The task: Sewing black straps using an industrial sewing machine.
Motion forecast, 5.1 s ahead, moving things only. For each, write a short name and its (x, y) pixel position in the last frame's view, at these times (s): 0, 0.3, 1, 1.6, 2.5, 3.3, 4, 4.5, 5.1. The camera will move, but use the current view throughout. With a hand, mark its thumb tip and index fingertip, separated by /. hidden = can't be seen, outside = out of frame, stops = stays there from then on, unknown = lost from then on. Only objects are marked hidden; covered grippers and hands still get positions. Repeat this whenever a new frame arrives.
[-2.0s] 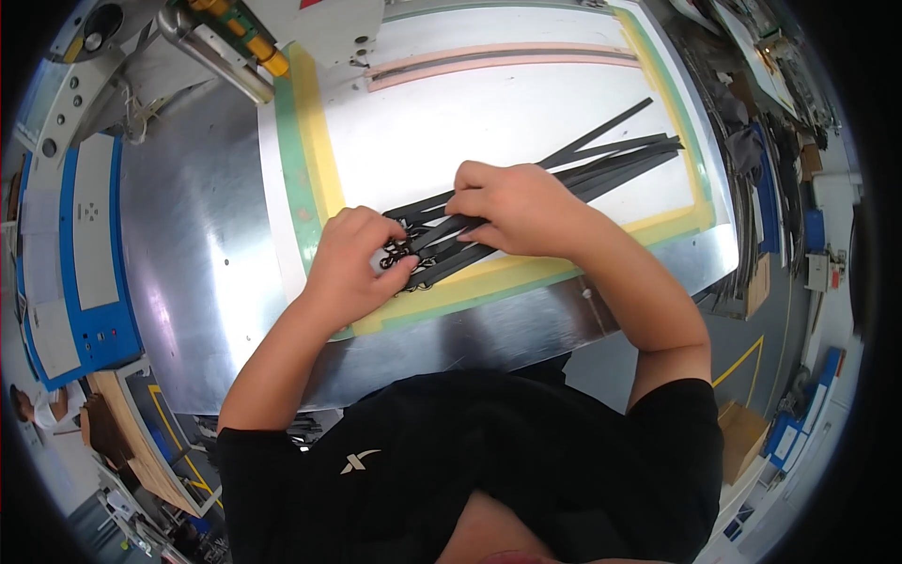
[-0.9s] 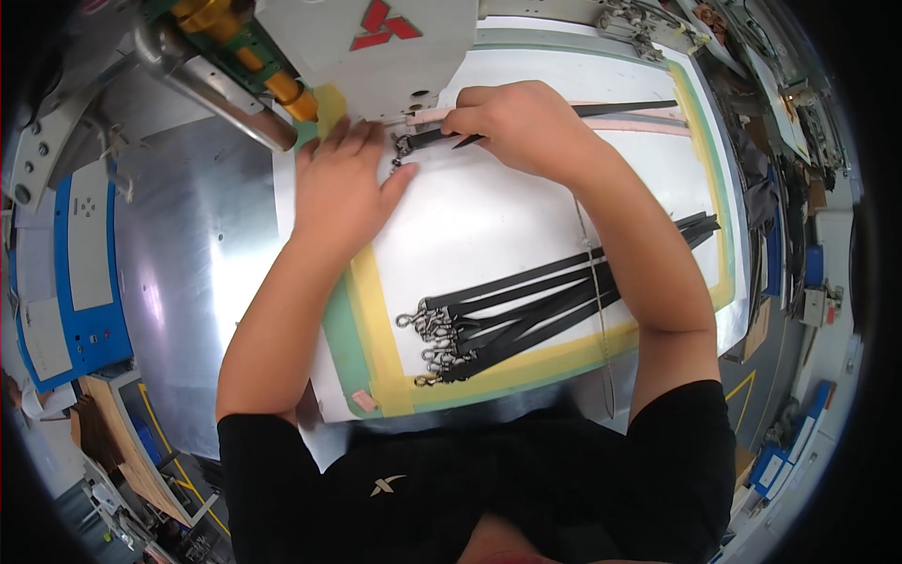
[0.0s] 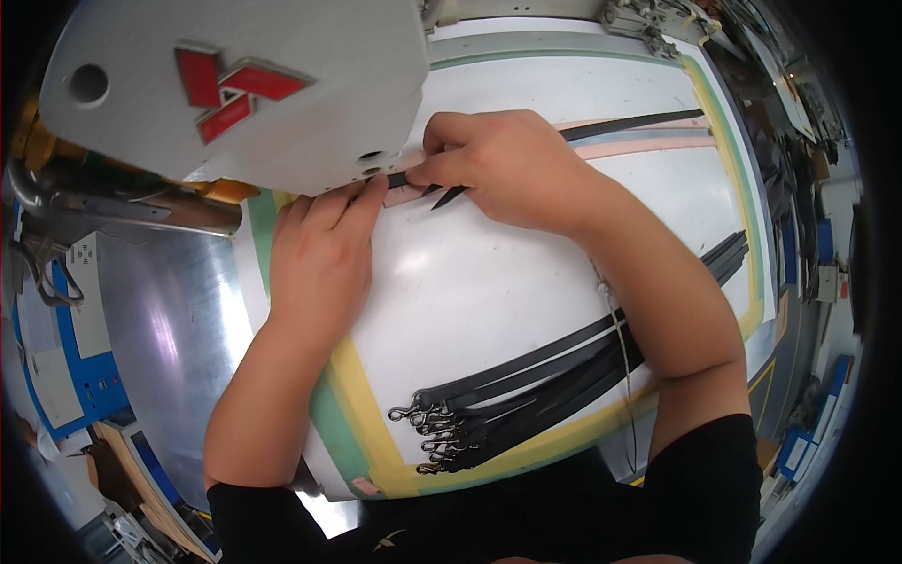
black strap with metal snap hook: (561, 137) (562, 137) (584, 141) (564, 140) (574, 141) (564, 144) (558, 146) stops
black thread snips on a cord: (455, 192) (448, 194) (457, 125) (578, 85) hidden (454, 191) (435, 204) stops
left hand: (353, 220)/(377, 180) (349, 218)/(380, 183) (368, 227)/(393, 177) (360, 221)/(379, 171) (364, 223)/(377, 175) (372, 213)/(373, 171) (379, 227)/(373, 191) (372, 233)/(365, 196) (384, 235)/(367, 181)
right hand: (464, 170)/(425, 180) (462, 173)/(428, 184) (432, 159)/(456, 133) (552, 136)/(589, 106) (704, 130)/(716, 137) (476, 186)/(438, 180) (454, 200)/(437, 196) (456, 190)/(428, 182) (453, 195)/(425, 186)

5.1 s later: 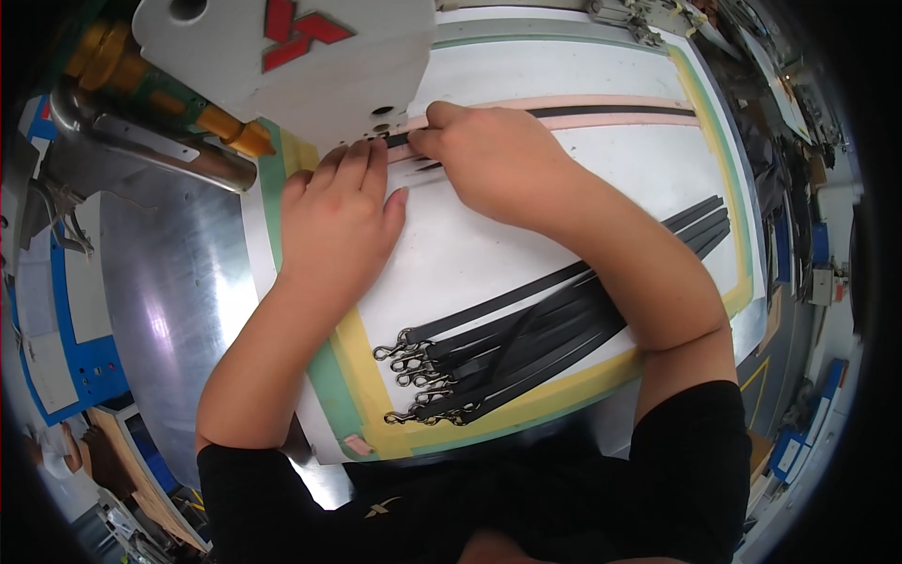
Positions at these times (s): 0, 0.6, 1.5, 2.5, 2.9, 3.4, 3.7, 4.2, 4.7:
black strap with metal snap hook: (550, 113) (557, 112) (555, 112) (547, 109) (542, 108) (535, 108) (525, 110) (526, 106) (517, 107)
black thread snips on a cord: (437, 162) (442, 160) (444, 161) (475, 146) (484, 140) (551, 135) (538, 133) (584, 128) (590, 129)
left hand: (392, 194)/(379, 143) (398, 190)/(381, 138) (399, 189)/(382, 140) (399, 178)/(382, 139) (430, 184)/(404, 134) (440, 179)/(402, 129) (494, 171)/(455, 119) (490, 174)/(449, 122) (554, 166)/(511, 109)
right hand: (458, 156)/(432, 150) (458, 151)/(441, 148) (455, 151)/(443, 143) (495, 145)/(456, 124) (510, 142)/(469, 121) (577, 133)/(535, 107) (563, 135)/(525, 108) (604, 130)/(566, 106) (612, 131)/(574, 106)

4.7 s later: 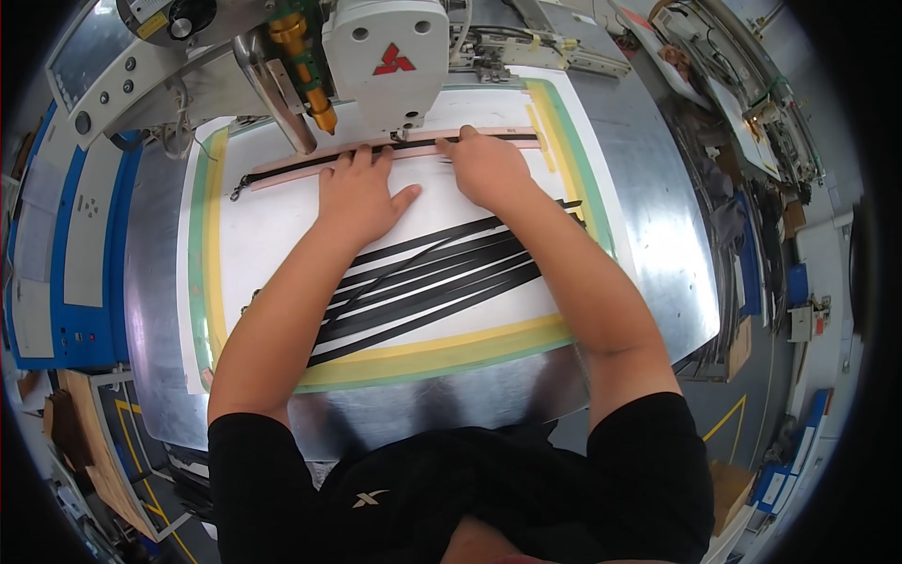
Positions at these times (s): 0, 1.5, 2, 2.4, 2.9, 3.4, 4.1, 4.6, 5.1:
black strap with metal snap hook: (386, 147) (316, 161) (285, 168) (280, 170) (309, 161) (346, 152) (338, 155) (327, 155) (350, 147)
black thread snips on a cord: (452, 161) (439, 162) (438, 172) (427, 167) (458, 161) (477, 150) (477, 137) (472, 153) (489, 147)
left hand: (410, 190)/(384, 149) (415, 191)/(385, 149) (388, 196)/(357, 156) (374, 198)/(346, 156) (244, 210)/(227, 186) (237, 210)/(221, 184) (235, 208)/(214, 186) (234, 204)/(210, 187) (249, 199)/(222, 181)
right hand: (469, 160)/(443, 144) (456, 164)/(436, 149) (458, 174)/(433, 151) (440, 167)/(425, 147) (476, 163)/(455, 143) (485, 159)/(487, 141) (482, 146)/(481, 135) (487, 158)/(469, 138) (500, 152)/(484, 136)

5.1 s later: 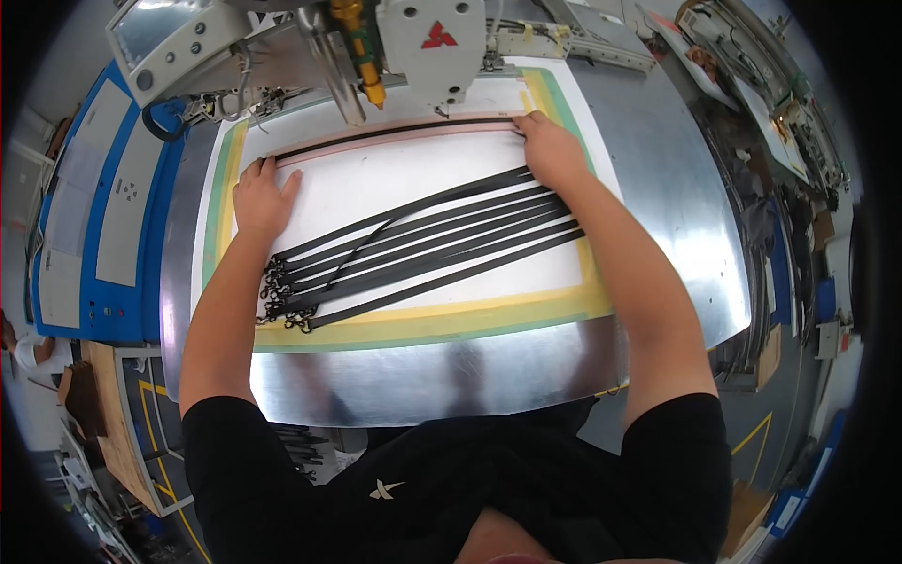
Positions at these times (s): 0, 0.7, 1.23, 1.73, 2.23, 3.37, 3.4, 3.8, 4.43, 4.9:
black strap with metal snap hook: (393, 130) (488, 123) (554, 120) (543, 118) stops
black thread snips on a cord: (523, 134) (591, 131) (497, 151) (498, 154) (485, 152) (475, 144) stops
left hand: (296, 175)/(270, 158) (393, 172)/(371, 137) (472, 175)/(452, 126) (434, 156)/(421, 128) (450, 160)/(433, 124) (453, 158)/(435, 128) stops
right hand: (534, 139)/(519, 124) (598, 134)/(593, 135) (509, 151)/(497, 133) (511, 154)/(500, 130) (493, 152)/(475, 130) (487, 142)/(474, 124) stops

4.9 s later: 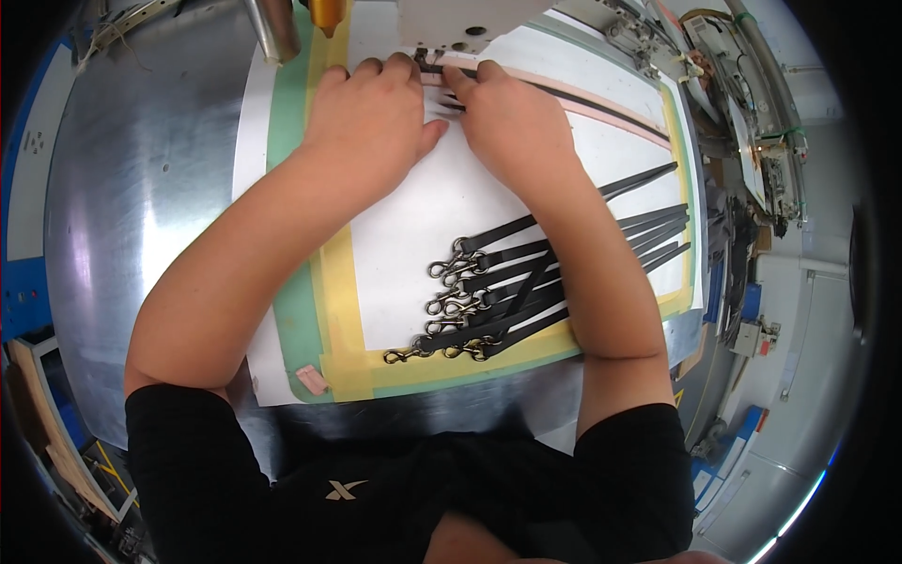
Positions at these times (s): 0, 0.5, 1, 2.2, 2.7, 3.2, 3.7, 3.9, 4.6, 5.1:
black strap with metal snap hook: (568, 96) (567, 100) (573, 99) (541, 86) (539, 84) (545, 87) (516, 79) (501, 75) (448, 63) (435, 61)
black thread snips on a cord: (461, 104) (501, 108) (490, 105) (553, 116) (620, 129) (609, 129) (630, 135) (616, 130) (596, 130) (588, 130)
left hand: (427, 124)/(404, 70) (429, 125)/(404, 73) (447, 117)/(428, 73) (530, 135)/(500, 83) (549, 140)/(523, 85) (587, 150)/(560, 96) (585, 148)/(560, 93) (581, 146)/(557, 94) (580, 148)/(553, 91) (566, 146)/(543, 86)
right hand: (476, 103)/(458, 72) (519, 113)/(497, 85) (512, 111)/(488, 82) (578, 128)/(557, 96) (635, 141)/(610, 112) (623, 146)/(603, 116) (638, 143)/(619, 117) (629, 139)/(609, 117) (611, 140)/(588, 111) (600, 137)/(580, 105)

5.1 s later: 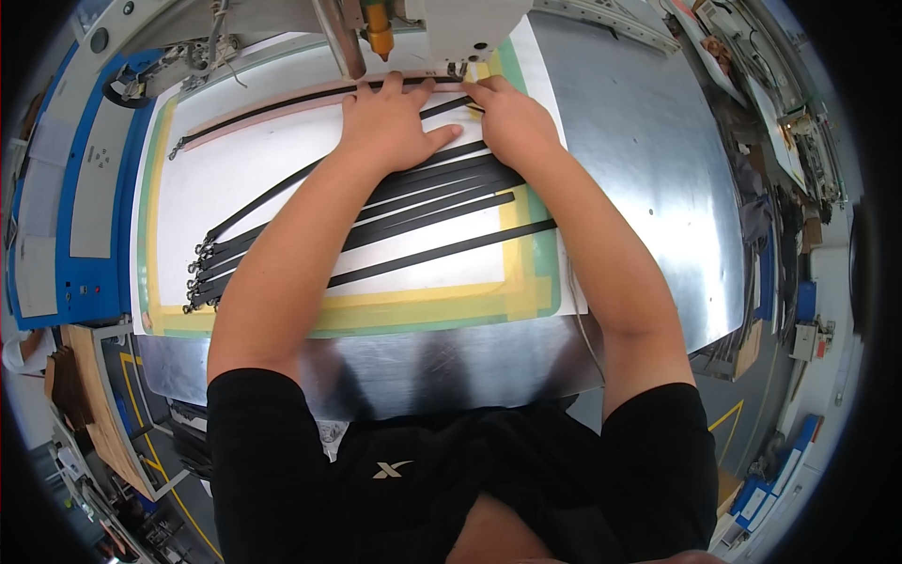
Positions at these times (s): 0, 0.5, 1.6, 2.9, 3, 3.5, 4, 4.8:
black strap with metal snap hook: (306, 97) (314, 100) (271, 179) (261, 214) (254, 218) (105, 306) (124, 453) (233, 412)
black thread snips on a cord: (481, 110) (475, 115) (510, 136) hidden hidden hidden hidden hidden
left hand: (448, 132)/(419, 83) (196, 141)/(180, 131) (144, 284)/(153, 295) (253, 218)/(239, 205) (288, 198)/(274, 187) (79, 241)/(69, 218) (48, 448)/(48, 446) (231, 409)/(222, 405)
right hand: (495, 113)/(467, 88) (497, 117)/(469, 93) (494, 146)/(495, 132) (487, 220)/(474, 197) (476, 232)/(462, 209) (476, 231)/(460, 211) (484, 219)/(469, 197) (485, 212)/(470, 189)

